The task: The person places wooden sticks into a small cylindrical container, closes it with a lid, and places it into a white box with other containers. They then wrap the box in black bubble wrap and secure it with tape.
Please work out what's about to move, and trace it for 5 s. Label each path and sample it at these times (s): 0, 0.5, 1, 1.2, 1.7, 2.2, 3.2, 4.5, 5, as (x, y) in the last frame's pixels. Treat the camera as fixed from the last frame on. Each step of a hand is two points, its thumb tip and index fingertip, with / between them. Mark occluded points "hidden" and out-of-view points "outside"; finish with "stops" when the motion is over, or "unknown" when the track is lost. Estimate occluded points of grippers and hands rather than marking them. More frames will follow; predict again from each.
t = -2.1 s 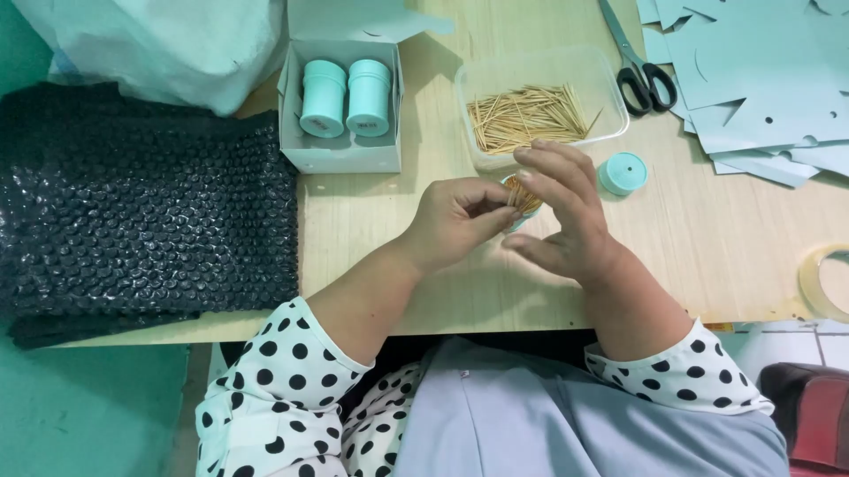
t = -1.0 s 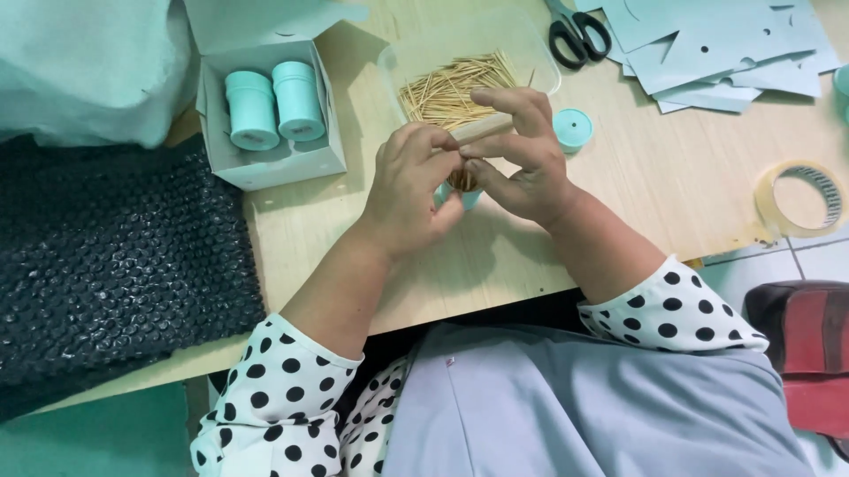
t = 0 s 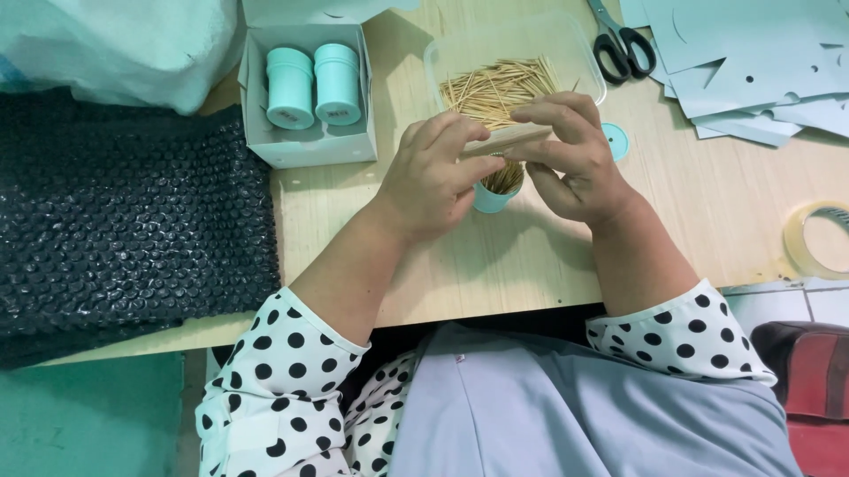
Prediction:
left hand: (462, 174)/(497, 165) (460, 179)/(499, 155) (452, 172)/(489, 165) (454, 171)/(492, 171) (453, 168)/(479, 177) (450, 164)/(482, 171) (473, 120)/(487, 124) (527, 107)/(527, 85) (517, 88)/(523, 70)
right hand: (538, 147)/(509, 156) (544, 148)/(511, 152) (539, 147)/(510, 164) (545, 146)/(511, 164) (543, 157)/(504, 175) (540, 159)/(500, 173) (537, 99)/(528, 89) (526, 75)/(522, 73) (523, 79)/(523, 78)

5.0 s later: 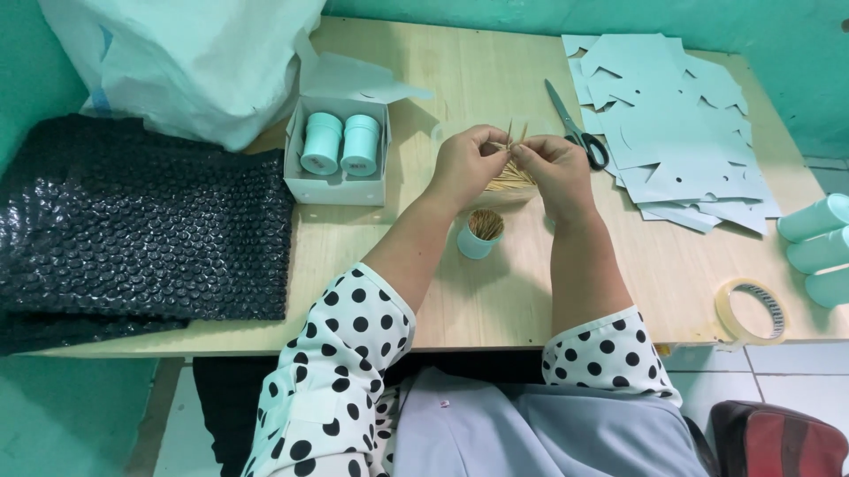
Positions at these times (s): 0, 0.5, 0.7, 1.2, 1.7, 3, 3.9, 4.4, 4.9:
small bunch of wooden sticks: (513, 143) (512, 149) (513, 155) (491, 214) (491, 276) (481, 208) hidden hidden hidden
left hand: (505, 157)/(510, 146) (505, 155)/(518, 141) (509, 154)/(517, 144) (493, 211)/(494, 211) (495, 285)/(499, 278) (460, 201)/(486, 197) (456, 197)/(470, 209) (458, 198)/(468, 206) (449, 192)/(465, 188)
right hand: (510, 150)/(510, 150) (509, 159)/(509, 159) (504, 165)/(502, 165) (475, 262)/(490, 192) (466, 312)/(488, 260) (491, 205)/(490, 202) (517, 206)/(483, 201) (528, 203)/(495, 199) (516, 161)/(509, 156)

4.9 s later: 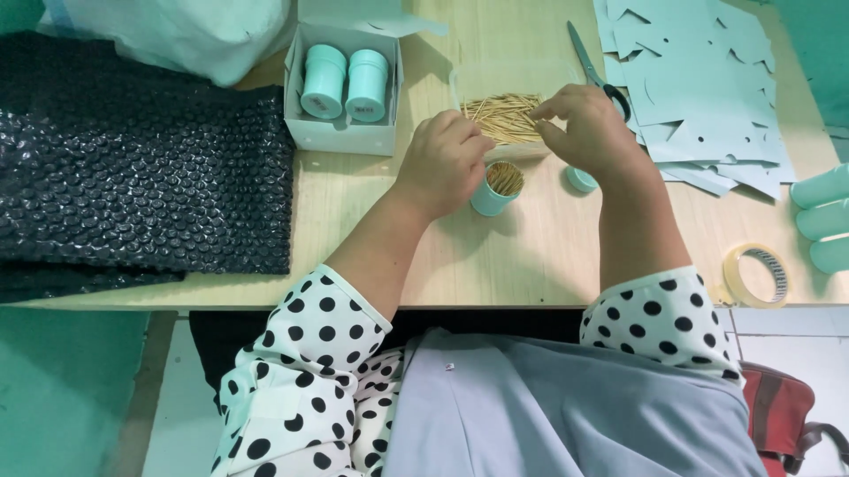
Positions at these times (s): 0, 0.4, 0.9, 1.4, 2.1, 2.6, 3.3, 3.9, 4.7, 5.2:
small bunch of wooden sticks: hidden hidden hidden (527, 110) (530, 101) (523, 101) (532, 103) (536, 108) (527, 118) (529, 130)
left hand: (469, 154)/(488, 151) (494, 132)/(479, 139) (510, 138)/(483, 151) (506, 113)/(502, 117) (522, 100)/(524, 96) (523, 95)/(531, 97) (523, 98)/(528, 93) (532, 111)/(540, 109) (529, 122)/(533, 125) (537, 133)/(539, 126)
right hand: (542, 123)/(534, 117) (518, 151)/(524, 140) (512, 152)/(521, 142) (537, 118)/(538, 112) (540, 112)/(537, 110) (527, 113)/(529, 113) (538, 107)/(535, 107) (544, 105)/(545, 100) (500, 169)/(552, 77) (497, 163)/(539, 90)

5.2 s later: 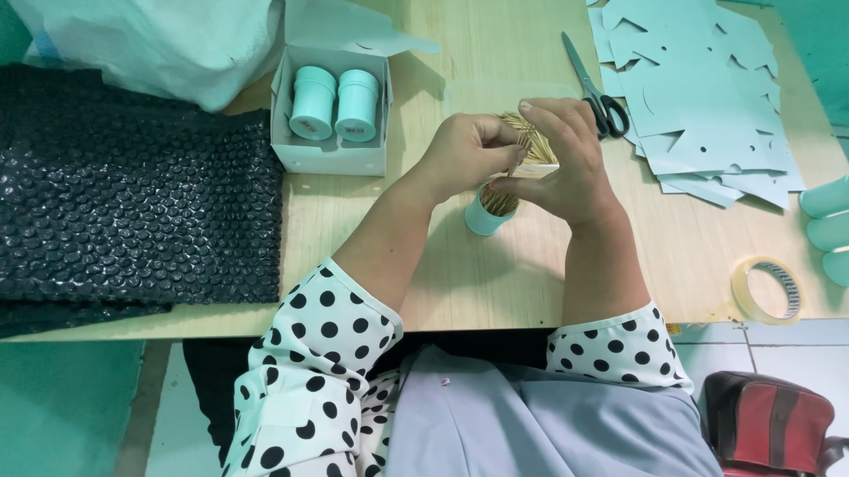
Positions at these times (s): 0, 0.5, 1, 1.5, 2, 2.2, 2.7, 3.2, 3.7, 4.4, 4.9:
small bunch of wooden sticks: (517, 147) (515, 151) (524, 175) (498, 187) hidden hidden hidden hidden hidden hidden hidden
small bunch of wooden sticks: hidden hidden hidden hidden hidden hidden hidden hidden hidden (508, 127) (520, 97)
left hand: (525, 150)/(527, 143) (514, 158)/(523, 150) (524, 183)/(531, 183) (490, 176)/(496, 171) (472, 179)/(492, 183) (462, 167)/(482, 173) (465, 168)/(479, 172) (475, 173)/(473, 164) (490, 123)/(484, 136) (472, 118)/(495, 108) (504, 104)/(500, 64)
right hand: (484, 182)/(523, 108) (488, 198)/(525, 104) (533, 165)/(531, 165) (503, 184)/(506, 182) (502, 220)/(502, 177) (486, 231)/(489, 184) (513, 193)/(515, 150) (505, 163)/(512, 154) (505, 163)/(514, 156) (511, 135)/(515, 134) (532, 110)/(529, 108)

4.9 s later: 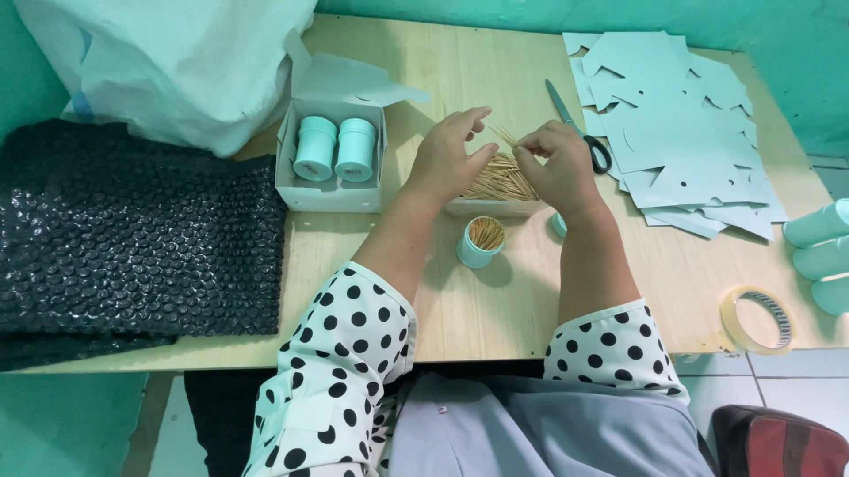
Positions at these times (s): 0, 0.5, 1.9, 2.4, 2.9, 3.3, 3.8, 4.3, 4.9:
small bunch of wooden sticks: (508, 139) (511, 138) (489, 164) (493, 165) (509, 193) (510, 205) (495, 219) hidden hidden
left hand: (493, 146)/(488, 111) (513, 142)/(515, 133) (497, 162)/(495, 163) (500, 171)/(497, 168) (510, 196)/(511, 190) (513, 217)/(518, 213) (475, 211)/(495, 214) (473, 193)/(482, 186) (461, 168)/(467, 168)
right hand: (519, 151)/(516, 149) (516, 150)/(511, 148) (470, 212)/(499, 125) (464, 199)/(501, 128) (515, 195)/(518, 156) (515, 198)/(519, 197) (500, 206)/(507, 206) (502, 204)/(494, 201) (485, 284)/(470, 202)

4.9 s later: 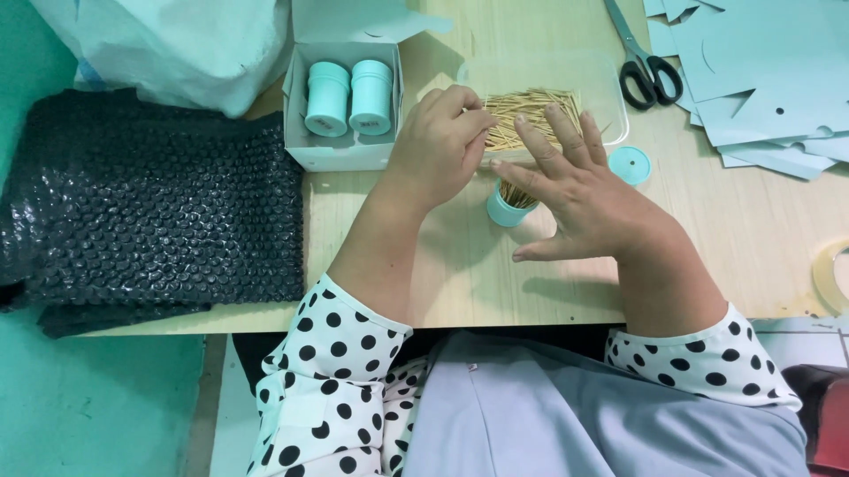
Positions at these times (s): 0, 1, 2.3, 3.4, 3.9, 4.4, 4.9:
small turquoise cylindrical container: (511, 201) hidden (519, 194) (517, 214) (512, 211) (521, 224) (431, 251)
round turquoise lid: (629, 167) (629, 167) (537, 194) (519, 218) (519, 212) (532, 226) (455, 249)
left hand: (484, 125)/(492, 124) (545, 203)/(545, 194) (538, 222)/(512, 160) (529, 237)/(531, 190) (530, 233)/(529, 192) (528, 252)/(529, 190) (418, 271)/(422, 227)
right hand: (515, 256)/(495, 165) (654, 121)/(632, 120) (551, 220)/(527, 170) (539, 230)/(500, 201) (531, 221)/(505, 195) (533, 246)/(523, 200) (460, 275)/(459, 230)

